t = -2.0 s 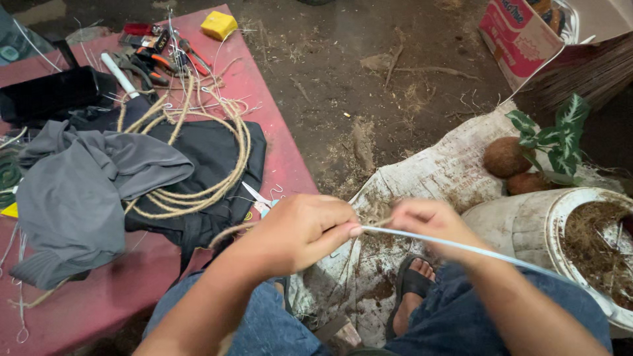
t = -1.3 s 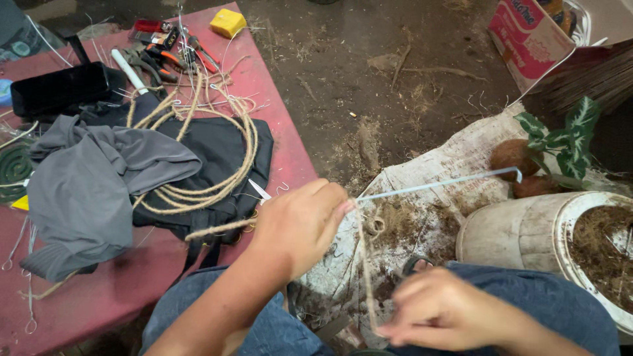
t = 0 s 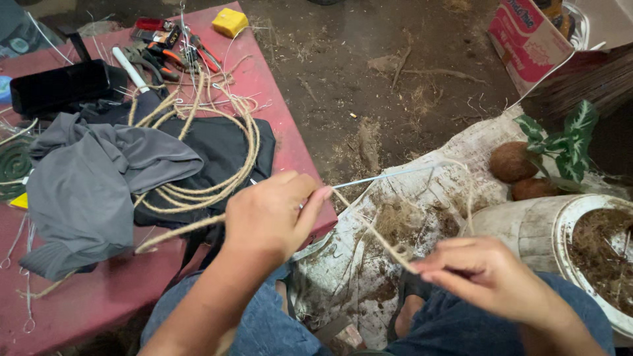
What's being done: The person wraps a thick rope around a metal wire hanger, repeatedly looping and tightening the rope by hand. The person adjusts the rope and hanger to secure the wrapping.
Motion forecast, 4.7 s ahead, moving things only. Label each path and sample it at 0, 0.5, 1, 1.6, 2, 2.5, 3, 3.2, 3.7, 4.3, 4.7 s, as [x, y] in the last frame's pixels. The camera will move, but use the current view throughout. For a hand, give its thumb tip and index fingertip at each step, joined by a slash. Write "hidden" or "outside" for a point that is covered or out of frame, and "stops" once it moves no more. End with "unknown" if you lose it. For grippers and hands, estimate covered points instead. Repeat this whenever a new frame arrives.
metal wire hanger with hooked end: [338, 187] [359, 208] [388, 243] [359, 234] [368, 204] [360, 245] [361, 205] [364, 233] [366, 236] [365, 242] [368, 246]
length of jute rope: [376, 233] [366, 231] [376, 244] [419, 215] [359, 259] [399, 213] [357, 258] [354, 247] [419, 224] [350, 240] [415, 231]
left hand: [328, 192]/[312, 198] [342, 217]/[317, 224] [386, 258]/[366, 246] [351, 234]/[330, 234] [356, 210]/[342, 213] [349, 248]/[329, 242] [350, 212]/[332, 217] [366, 245]/[336, 236] [359, 242]/[338, 240] [366, 254]/[331, 245] [363, 251]/[340, 248]
right hand: [425, 279]/[410, 273] [414, 250]/[405, 195] [382, 252]/[371, 256] [489, 204]/[480, 209] [362, 316]/[369, 322] [451, 184]/[445, 190] [365, 303]/[365, 311] [356, 253]/[342, 247] [488, 213]/[476, 216] [358, 250]/[352, 254] [472, 217]/[459, 219]

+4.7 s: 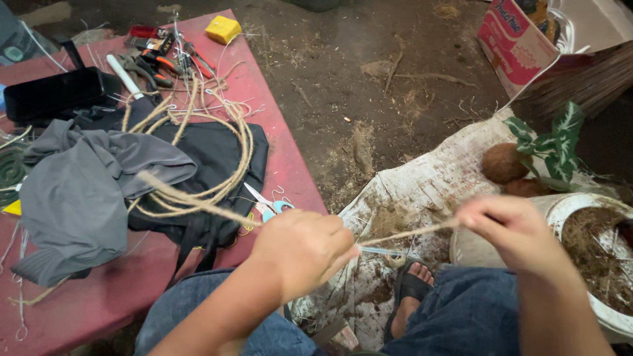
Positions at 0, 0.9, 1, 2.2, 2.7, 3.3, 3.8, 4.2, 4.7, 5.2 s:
metal wire hanger with hooked end: [363, 248] [369, 262] [366, 258] [381, 229] [351, 198] [373, 224] [382, 232] [379, 266] [367, 236] [373, 226]
length of jute rope: [409, 233] [401, 235] [409, 239] [361, 256] [419, 207] [365, 249] [364, 246] [385, 254] [432, 234] [367, 257]
left hand: [358, 252]/[336, 250] [351, 264]/[345, 261] [355, 261]/[348, 258] [371, 237]/[376, 227] [336, 208]/[336, 206] [364, 236]/[359, 230] [378, 240]/[364, 229] [368, 274]/[362, 261] [353, 246]/[350, 238] [363, 236]/[357, 228]
right hand: [465, 219]/[453, 221] [439, 208]/[429, 209] [455, 221]/[444, 222] [367, 263]/[364, 260] [483, 202]/[487, 197] [420, 261]/[421, 235] [383, 262]/[381, 242] [401, 241]/[395, 250] [504, 243]/[508, 227] [361, 303]/[373, 298]

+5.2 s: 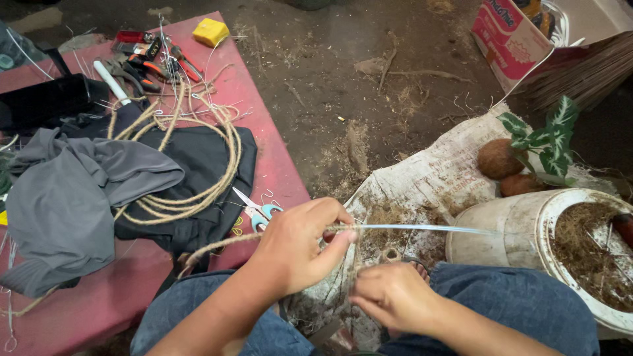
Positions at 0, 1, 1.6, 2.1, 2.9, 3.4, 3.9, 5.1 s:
metal wire hanger with hooked end: [360, 226] [360, 213] [365, 257] [361, 212] [367, 261] [356, 214] [363, 261] [367, 264]
length of jute rope: [357, 257] [377, 277] [379, 224] [398, 273] [404, 222] [360, 273] [377, 230] [374, 238]
left hand: [351, 237]/[344, 229] [349, 226]/[350, 213] [356, 261]/[356, 251] [341, 226]/[349, 206] [364, 268]/[342, 261] [346, 222]/[333, 218] [358, 266]/[334, 258] [362, 268]/[335, 262]
right hand: [354, 303]/[365, 298] [421, 355]/[415, 349] [401, 205]/[399, 206] [476, 353]/[477, 348] [454, 190]/[451, 185] [382, 337]/[386, 341] [400, 205]/[398, 206] [387, 214]/[387, 216]

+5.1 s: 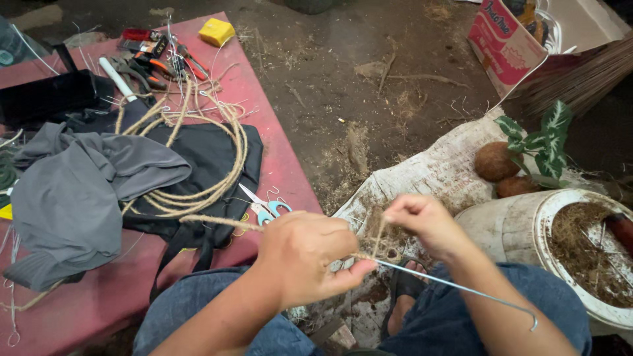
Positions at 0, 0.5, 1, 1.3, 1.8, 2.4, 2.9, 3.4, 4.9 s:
metal wire hanger with hooked end: [376, 261] [359, 223] [343, 211] [365, 217] [374, 264] [356, 212] [365, 242] [356, 216] [354, 209]
length of jute rope: [379, 237] [401, 254] [394, 219] [364, 260] [384, 232] [400, 272] [355, 241] [419, 225] [360, 253]
left hand: [371, 265]/[344, 259] [354, 227]/[335, 232] [336, 219]/[315, 225] [356, 220]/[335, 224] [367, 271]/[344, 264] [349, 220]/[330, 223] [370, 247]/[338, 245] [352, 223]/[333, 224] [344, 216]/[340, 215]
right hand: [389, 215]/[390, 216] [455, 289]/[451, 283] [438, 235]/[438, 231] [367, 312]/[378, 316] [403, 205]/[397, 214] [460, 349]/[454, 330] [358, 246]/[357, 254] [494, 238]/[475, 238] [380, 300]/[372, 295]

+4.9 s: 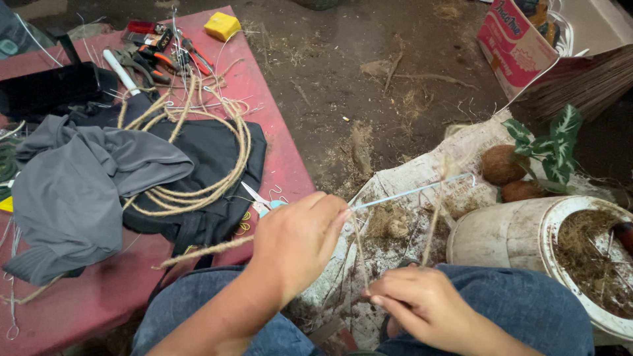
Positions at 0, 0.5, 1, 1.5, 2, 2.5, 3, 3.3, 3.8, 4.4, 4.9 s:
metal wire hanger with hooked end: [356, 209] [355, 219] [360, 221] [396, 276] [388, 264] [391, 261] [404, 259] [390, 264] [399, 256] [397, 253] [393, 238]
length of jute rope: [361, 253] [373, 243] [350, 253] [387, 259] [392, 264] [391, 260] [400, 257] [391, 262] [408, 253] [397, 250] [390, 243]
left hand: [346, 216]/[342, 214] [353, 225]/[337, 229] [354, 230]/[335, 233] [378, 275]/[374, 274] [382, 272]/[371, 261] [377, 267]/[377, 256] [382, 269]/[394, 251] [388, 276]/[390, 251] [388, 265]/[382, 258] [391, 264]/[384, 252] [388, 249]/[379, 242]
right hand: [380, 300]/[372, 295] [400, 257]/[399, 247] [467, 257]/[457, 245] [396, 271]/[377, 259] [409, 263]/[409, 273] [403, 267]/[396, 268] [395, 267]/[399, 270] [398, 262]/[401, 262] [425, 258]/[419, 248] [401, 256]/[406, 249] [405, 262]/[403, 236]

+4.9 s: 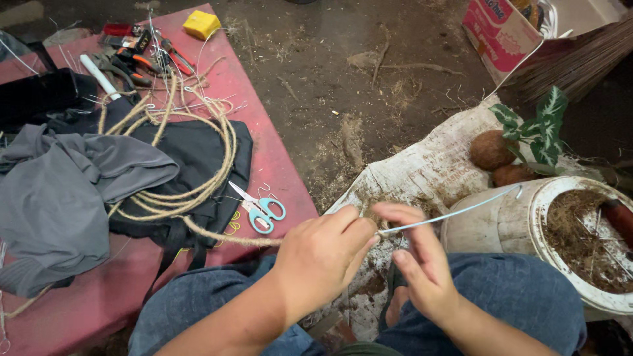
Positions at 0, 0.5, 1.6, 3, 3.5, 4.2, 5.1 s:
metal wire hanger with hooked end: [382, 232] [380, 247] [385, 236] [377, 270] [347, 255] [372, 254] [367, 287]
length of jute rope: [379, 237] [369, 249] [379, 240] [375, 254] [407, 249] [369, 251] [372, 276]
left hand: [376, 244]/[367, 237] [377, 256]/[375, 241] [380, 247]/[369, 244] [369, 280]/[353, 273] [349, 265]/[340, 257] [369, 264]/[355, 259] [364, 294]/[334, 296]
right hand: [396, 255]/[392, 229] [382, 256]/[364, 245] [445, 226]/[420, 230] [384, 243]/[383, 248] [476, 248]/[469, 252] [346, 275]/[338, 266] [386, 272]/[380, 276]

